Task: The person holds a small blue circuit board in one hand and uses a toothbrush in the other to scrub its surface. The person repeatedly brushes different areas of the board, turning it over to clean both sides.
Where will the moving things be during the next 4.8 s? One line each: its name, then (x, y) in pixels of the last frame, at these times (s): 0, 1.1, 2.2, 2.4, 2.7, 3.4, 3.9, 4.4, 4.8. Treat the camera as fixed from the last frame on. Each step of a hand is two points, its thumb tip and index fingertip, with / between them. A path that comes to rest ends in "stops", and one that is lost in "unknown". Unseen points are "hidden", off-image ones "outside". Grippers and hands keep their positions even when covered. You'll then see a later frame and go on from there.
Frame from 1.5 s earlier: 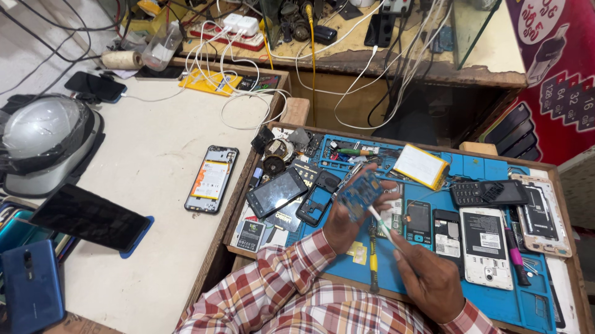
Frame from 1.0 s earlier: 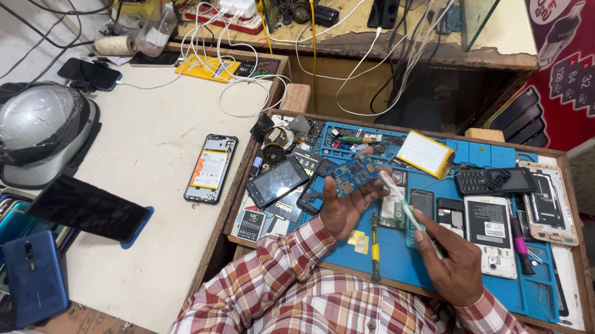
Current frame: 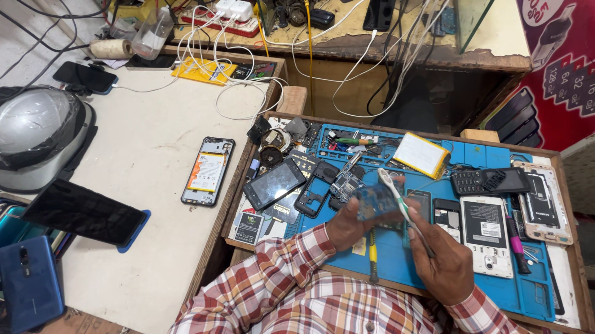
small blue circuit board: (377, 200) (365, 187) (369, 191) (357, 179) (363, 188) (358, 183) (366, 190) stops
white and green toothbrush: (403, 207) (403, 201) (409, 200) (389, 212) (400, 208) (380, 226) (404, 204) (382, 228) (391, 219)
left hand: (348, 198)/(401, 181) (336, 196)/(380, 160) (340, 203)/(388, 167) (331, 192)/(378, 158) (341, 207)/(380, 157) (335, 209)/(376, 155) (345, 214)/(381, 159) (345, 208)/(382, 159) (349, 211)/(384, 160)
right hand: (411, 235)/(412, 207) (412, 235)/(412, 209) (418, 231)/(418, 205) (404, 242)/(402, 213) (407, 241)/(407, 214) (405, 245)/(401, 222) (410, 239)/(408, 214) (402, 249)/(400, 222) (408, 246)/(406, 220)

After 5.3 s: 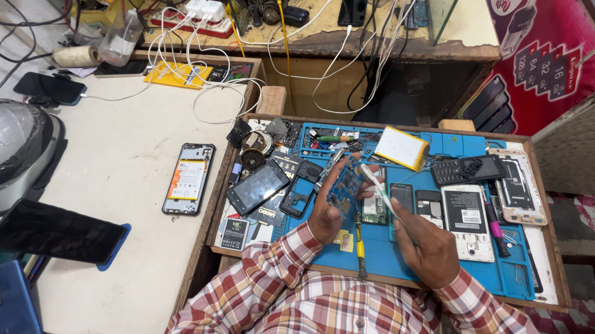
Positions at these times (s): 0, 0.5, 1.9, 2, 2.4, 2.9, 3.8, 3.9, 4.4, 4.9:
small blue circuit board: (346, 187) (336, 181) (347, 196) (340, 189) (330, 181) (343, 192) (347, 185) (349, 187) (346, 185) (329, 173)
white and green toothbrush: (385, 199) (369, 214) (378, 204) (376, 208) (372, 206) (375, 207) (366, 223) (369, 219) (374, 214) (359, 223)
left hand: (330, 212)/(357, 153) (327, 204)/(346, 151) (326, 215)/(356, 161) (323, 213)/(350, 158) (307, 198)/(359, 162) (306, 195)/(371, 170) (336, 212)/(360, 159) (332, 211)/(363, 160) (332, 209)/(357, 155) (313, 193)/(345, 150)
right hand: (395, 228)/(393, 201) (384, 243)/(380, 215) (387, 234)/(385, 209) (385, 235)/(382, 209) (387, 235)/(383, 209) (387, 235)/(384, 208) (380, 253)/(377, 226) (383, 246)/(380, 219) (386, 243)/(381, 218) (377, 249)/(369, 222)

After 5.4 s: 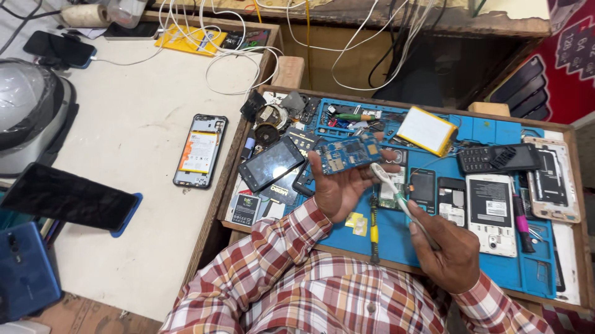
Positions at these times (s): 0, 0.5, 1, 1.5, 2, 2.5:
small blue circuit board: (350, 153) (381, 183) (373, 168) (366, 166) (349, 153) (367, 169)
white and green toothbrush: (400, 199) (391, 201) (392, 199) (382, 206) (401, 192) (400, 181)
left hand: (305, 155)/(378, 136) (335, 173)/(411, 169) (355, 181)/(386, 142) (349, 180)/(377, 133) (308, 154)/(376, 136) (331, 167)/(393, 140)
right hand: (414, 227)/(414, 201) (402, 230)/(404, 205) (401, 233)/(405, 207) (392, 238)/(394, 210) (410, 222)/(410, 195) (409, 214)/(410, 185)

